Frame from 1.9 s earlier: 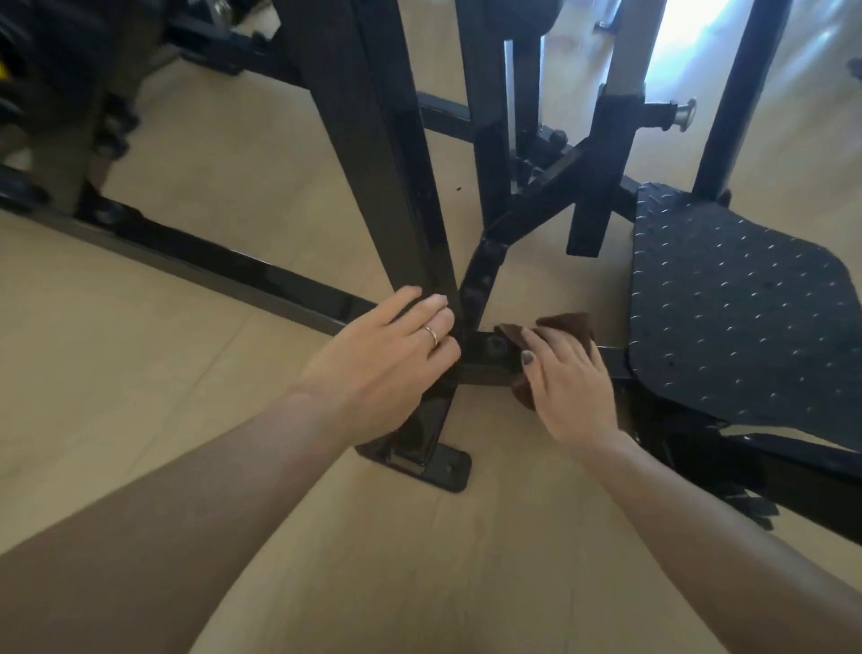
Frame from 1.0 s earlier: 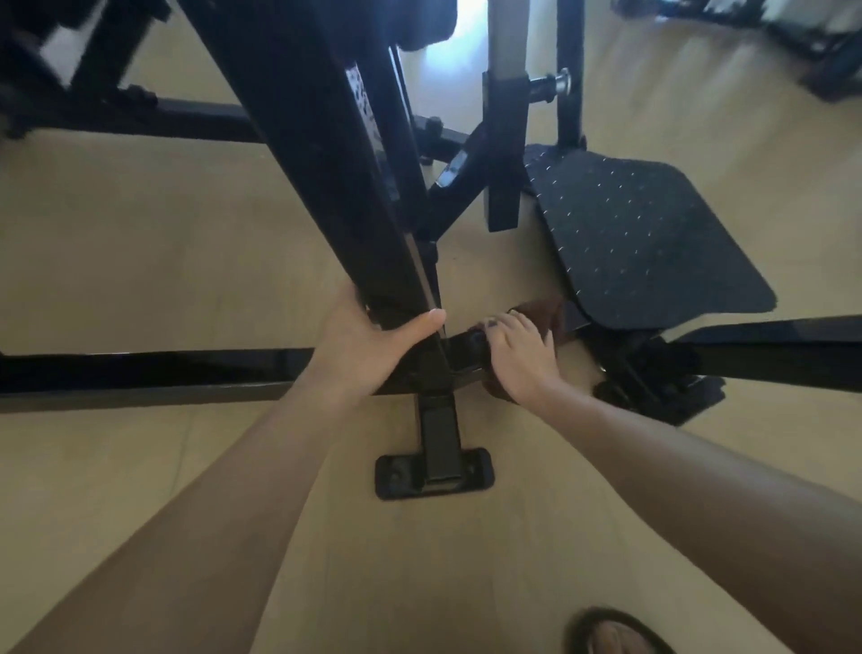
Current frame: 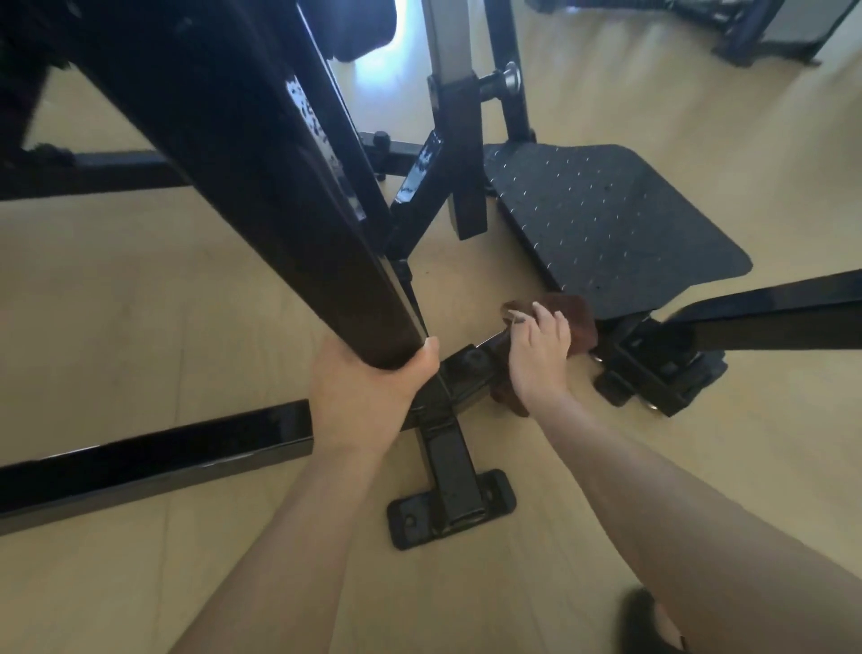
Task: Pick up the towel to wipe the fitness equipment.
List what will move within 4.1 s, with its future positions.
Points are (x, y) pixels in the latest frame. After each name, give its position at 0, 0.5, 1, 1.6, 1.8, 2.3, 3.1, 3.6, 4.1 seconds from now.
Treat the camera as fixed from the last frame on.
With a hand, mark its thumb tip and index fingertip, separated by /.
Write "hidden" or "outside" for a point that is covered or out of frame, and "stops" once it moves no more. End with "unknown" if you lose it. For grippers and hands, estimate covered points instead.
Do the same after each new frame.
brown towel: (550, 337) (496, 361) (467, 408) (404, 378) (373, 277) (393, 354) outside (336, 243) outside
left hand: (436, 341)/(407, 335) (436, 342)/(403, 329) (435, 345)/(402, 332) (251, 201)/(278, 264) (254, 195)/(290, 259) (184, 196)/(247, 222) (218, 223)/(170, 94) (294, 345)/(152, 84) (284, 382)/(241, 218)
right hand: (526, 319)/(508, 316) (504, 329)/(493, 340) (458, 367)/(450, 398) (422, 280)/(388, 303) (382, 159)/(342, 187) (393, 259)/(365, 271) outside (293, 243)/(312, 102) unknown

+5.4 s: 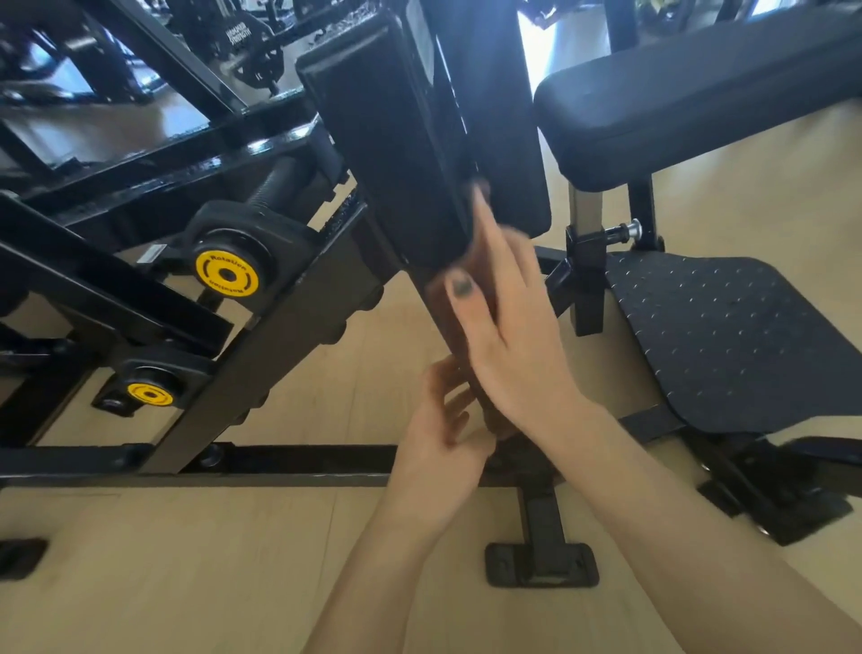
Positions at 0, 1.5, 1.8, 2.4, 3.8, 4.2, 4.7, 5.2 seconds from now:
brown towel: (469, 307) (528, 475) (544, 521) (572, 526) (390, 548) (367, 508) (412, 475) (445, 463)
left hand: (485, 436)/(475, 357) (502, 455)/(475, 364) (503, 463)/(473, 368) (495, 471)/(474, 372) (387, 494)/(398, 493) (371, 469)/(363, 458) (411, 450)/(416, 438) (446, 470)/(461, 436)
right hand: (456, 263)/(480, 187) (551, 436)/(538, 436) (527, 523)/(530, 494) (516, 511)/(520, 491) (375, 447)/(379, 468) (420, 476)/(420, 442) (493, 483)/(478, 442) (492, 486)/(477, 446)

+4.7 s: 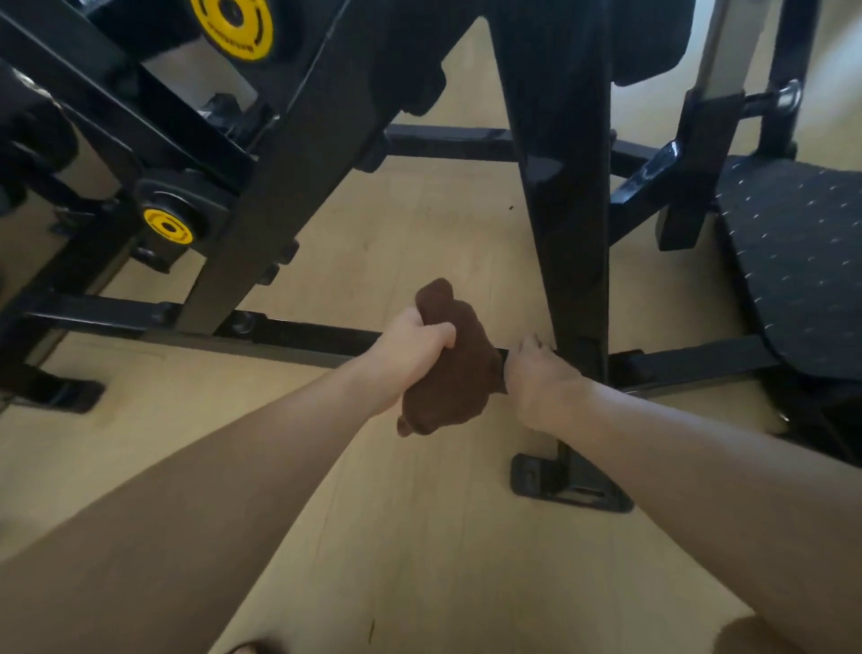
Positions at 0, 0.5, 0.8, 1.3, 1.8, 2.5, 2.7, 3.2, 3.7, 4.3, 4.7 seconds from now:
brown towel: (448, 364) (485, 363) (482, 369) (406, 361) (490, 365) (375, 354) (442, 359) (292, 344) (358, 346) (336, 343) (350, 349)
left hand: (451, 337)/(457, 326) (485, 370)/(506, 339) (518, 372)/(518, 350) (412, 357)/(414, 334) (522, 386)/(521, 347) (395, 375)/(397, 315) (457, 385)/(461, 332) (303, 360)/(315, 311) (363, 375)/(367, 327) (331, 373)/(353, 322) (347, 366)/(364, 318)
right hand: (536, 391)/(524, 349) (535, 394)/(523, 352) (544, 408)/(533, 357) (525, 391)/(529, 349) (534, 428)/(538, 363) (461, 398)/(483, 331) (465, 388)/(488, 329) (441, 392)/(475, 331) (436, 396)/(474, 330) (442, 395)/(474, 331) (450, 390)/(472, 328)

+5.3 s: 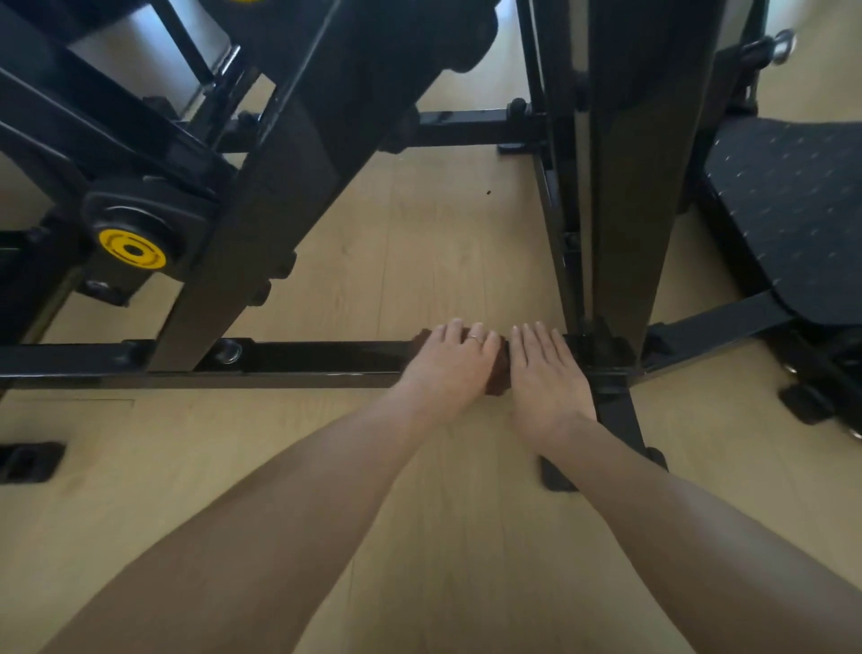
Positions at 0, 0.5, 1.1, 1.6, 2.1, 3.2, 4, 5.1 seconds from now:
brown towel: (465, 360) (365, 364) (428, 364) (442, 350) (399, 379) outside outside outside
left hand: (477, 380)/(486, 331) (371, 383)/(384, 326) (431, 381)/(440, 325) (481, 383)/(489, 333) (394, 349)/(397, 320) outside outside outside
right hand: (520, 387)/(520, 319) (519, 388)/(519, 319) (530, 385)/(520, 318) (508, 379)/(516, 321) (457, 315)/(459, 225) unknown

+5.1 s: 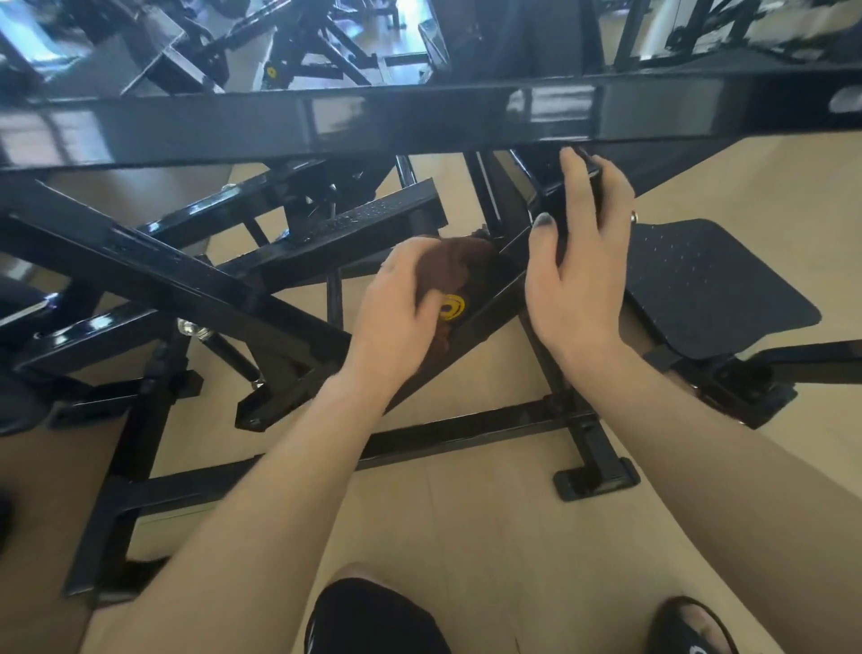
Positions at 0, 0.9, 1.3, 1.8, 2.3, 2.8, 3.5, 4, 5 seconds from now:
brown towel: (447, 286) (427, 357) (428, 357) (400, 354) (393, 355) (369, 369) (334, 445) (327, 450) (280, 454)
left hand: (439, 282)/(439, 245) (416, 345)/(411, 327) (414, 329)/(415, 305) (413, 382)/(414, 331) (392, 397)/(402, 345) (357, 413)/(371, 350) (324, 430)/(321, 407) (329, 435)/(326, 401) (274, 468)/(280, 430)
right hand: (550, 214)/(572, 153) (418, 294)/(416, 262) (425, 283)/(419, 258) (419, 292)/(420, 264) (422, 290)/(423, 263) (424, 290)/(423, 263) (424, 284)/(420, 258) (308, 391)/(315, 361) (314, 385)/(324, 363)

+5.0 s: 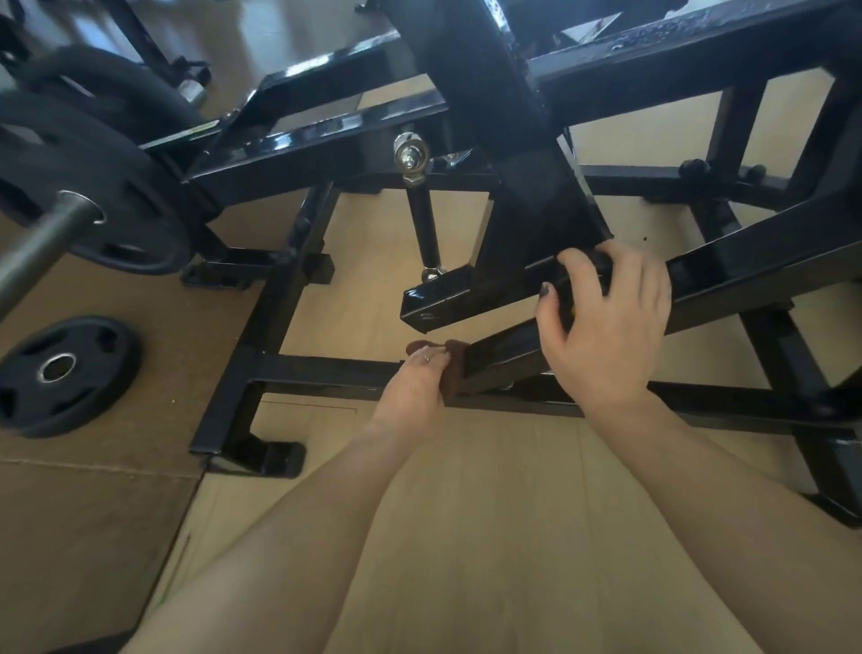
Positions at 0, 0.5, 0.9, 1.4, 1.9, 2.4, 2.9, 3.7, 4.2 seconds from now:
brown towel: (439, 367) (434, 367) (358, 366) (352, 367) (354, 368) (331, 369) (240, 416) (244, 353) (230, 393)
left hand: (430, 381)/(444, 338) (422, 395)/(442, 353) (365, 402)/(362, 351) (340, 403)/(357, 354) (351, 404)/(371, 359) (334, 403)/(353, 355) (232, 436)/(239, 392) (262, 344)/(260, 317) (270, 374)/(253, 344)
right hand: (558, 277)/(575, 252) (442, 362)/(450, 346) (441, 362)/(470, 352) (443, 356)/(469, 361) (381, 380)/(384, 358) (385, 383)/(388, 360) (375, 399)/(385, 358) (379, 409)/(401, 372) (344, 389)/(377, 371)

